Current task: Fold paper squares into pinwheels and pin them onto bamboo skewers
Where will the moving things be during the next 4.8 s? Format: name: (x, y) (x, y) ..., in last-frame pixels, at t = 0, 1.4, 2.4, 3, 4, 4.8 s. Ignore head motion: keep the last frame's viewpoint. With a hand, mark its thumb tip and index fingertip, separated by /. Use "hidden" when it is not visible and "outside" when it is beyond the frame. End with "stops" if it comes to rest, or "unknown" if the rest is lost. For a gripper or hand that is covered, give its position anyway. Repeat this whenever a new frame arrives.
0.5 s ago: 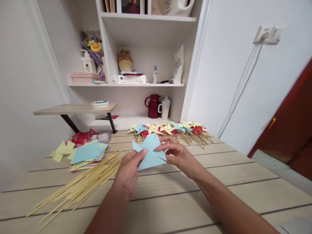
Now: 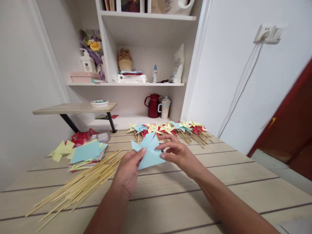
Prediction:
light blue paper pinwheel: (149, 151) (152, 152) (158, 154) (161, 148) (155, 154) (152, 155)
left hand: (149, 149)/(150, 148) (156, 153)/(154, 153) (151, 157)/(159, 157) (149, 148)/(133, 132) (157, 152)/(155, 150) (151, 152)/(150, 155)
right hand: (160, 156)/(157, 150) (157, 156)/(162, 158) (160, 154)/(157, 145) (163, 148)/(165, 151) (158, 154)/(161, 156) (164, 154)/(158, 149)

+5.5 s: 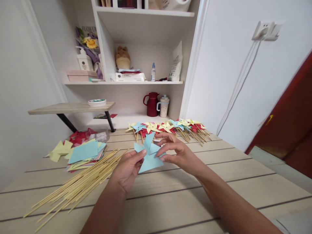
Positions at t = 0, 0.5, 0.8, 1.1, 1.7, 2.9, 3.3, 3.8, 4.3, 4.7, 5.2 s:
light blue paper pinwheel: (149, 153) (149, 153) (149, 154) (151, 153) (154, 157) (152, 156) (152, 155) (153, 158) (154, 156) (155, 156) (146, 150)
left hand: (149, 151)/(149, 152) (151, 151)/(152, 154) (151, 152)/(150, 157) (150, 151)/(150, 153) (155, 153)/(153, 156) (153, 152)/(152, 153) (154, 152)/(152, 153) (155, 153)/(154, 153) (155, 152)/(154, 156) (157, 154)/(156, 154) (147, 149)/(147, 148)
right hand: (160, 159)/(157, 157) (157, 159)/(157, 159) (155, 158)/(158, 160) (161, 145)/(158, 142) (157, 151)/(160, 152) (157, 149)/(159, 153) (155, 153)/(161, 157) (154, 153)/(157, 152) (155, 152)/(161, 154) (155, 152)/(162, 154) (160, 144)/(157, 142)

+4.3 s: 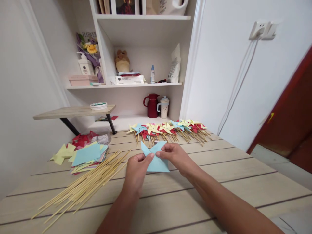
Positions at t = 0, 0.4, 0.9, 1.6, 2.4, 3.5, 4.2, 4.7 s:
light blue paper pinwheel: (155, 157) (156, 157) (147, 152) (146, 153) (147, 153) (148, 155) stops
left hand: (156, 154)/(155, 157) (157, 155)/(157, 155) (148, 150)/(148, 150) (149, 151)/(150, 151) (148, 150)/(149, 150) (152, 152)/(154, 152) stops
right hand: (155, 153)/(162, 155) (156, 153)/(163, 155) (160, 146)/(158, 143) (155, 161)/(154, 160) (159, 158)/(155, 155) (157, 164)/(155, 162) (156, 158)/(159, 159) (156, 158)/(157, 159)

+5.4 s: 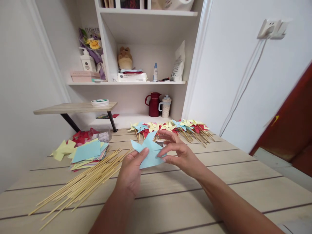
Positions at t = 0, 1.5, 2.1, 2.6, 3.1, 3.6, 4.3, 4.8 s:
light blue paper pinwheel: (149, 150) (152, 151) (153, 151) (153, 151) (151, 148) (152, 149) (156, 150) (155, 153)
left hand: (151, 148)/(152, 147) (155, 150)/(156, 151) (158, 152)/(156, 149) (157, 152)/(156, 149) (154, 148)/(152, 149) (155, 150)/(153, 150) (151, 152)/(142, 136) (155, 158)/(156, 153)
right hand: (161, 160)/(160, 157) (159, 158)/(161, 159) (159, 156)/(162, 158) (159, 154)/(163, 156) (156, 154)/(155, 144) (155, 154)/(157, 155) (161, 150)/(162, 153) (160, 154)/(158, 155)

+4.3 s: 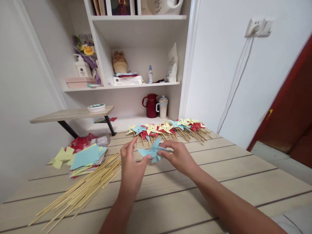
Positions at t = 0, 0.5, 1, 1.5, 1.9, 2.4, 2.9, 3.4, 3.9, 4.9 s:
light blue paper pinwheel: (153, 151) (153, 155) (153, 155) (139, 150) (137, 147) (139, 148) (139, 149) (144, 150) stops
left hand: (149, 154)/(139, 139) (153, 159)/(154, 155) (152, 156)/(153, 156) (141, 152)/(137, 152) (140, 149)/(137, 150) (140, 151)/(137, 151) (140, 152)/(139, 151) (145, 153)/(144, 153) (147, 154)/(145, 153) (148, 154)/(146, 153)
right hand: (158, 152)/(159, 154) (157, 156)/(155, 157) (157, 155)/(156, 156) (168, 137)/(166, 138) (165, 154)/(165, 156) (164, 155)/(162, 156) (162, 156)/(162, 158) (163, 165)/(164, 164) (162, 160)/(163, 160) (164, 163)/(164, 165)

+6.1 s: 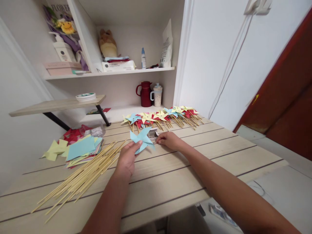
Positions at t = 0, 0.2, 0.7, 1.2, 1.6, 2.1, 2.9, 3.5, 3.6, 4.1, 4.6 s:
light blue paper pinwheel: (142, 139) (142, 139) (141, 139) (138, 138) (132, 138) (133, 138) (134, 138) stops
left hand: (144, 142)/(142, 140) (144, 142)/(142, 140) (143, 142)/(142, 140) (139, 141)/(138, 140) (133, 140)/(131, 140) (134, 141)/(133, 140) (135, 141)/(133, 140) stops
right hand: (159, 142)/(157, 144) (161, 143)/(157, 141) (158, 143)/(157, 144) (163, 138)/(163, 140) (157, 140)/(153, 140) (156, 142)/(149, 141) (159, 143)/(156, 142) (152, 143)/(149, 143) (152, 144)/(149, 144) stops

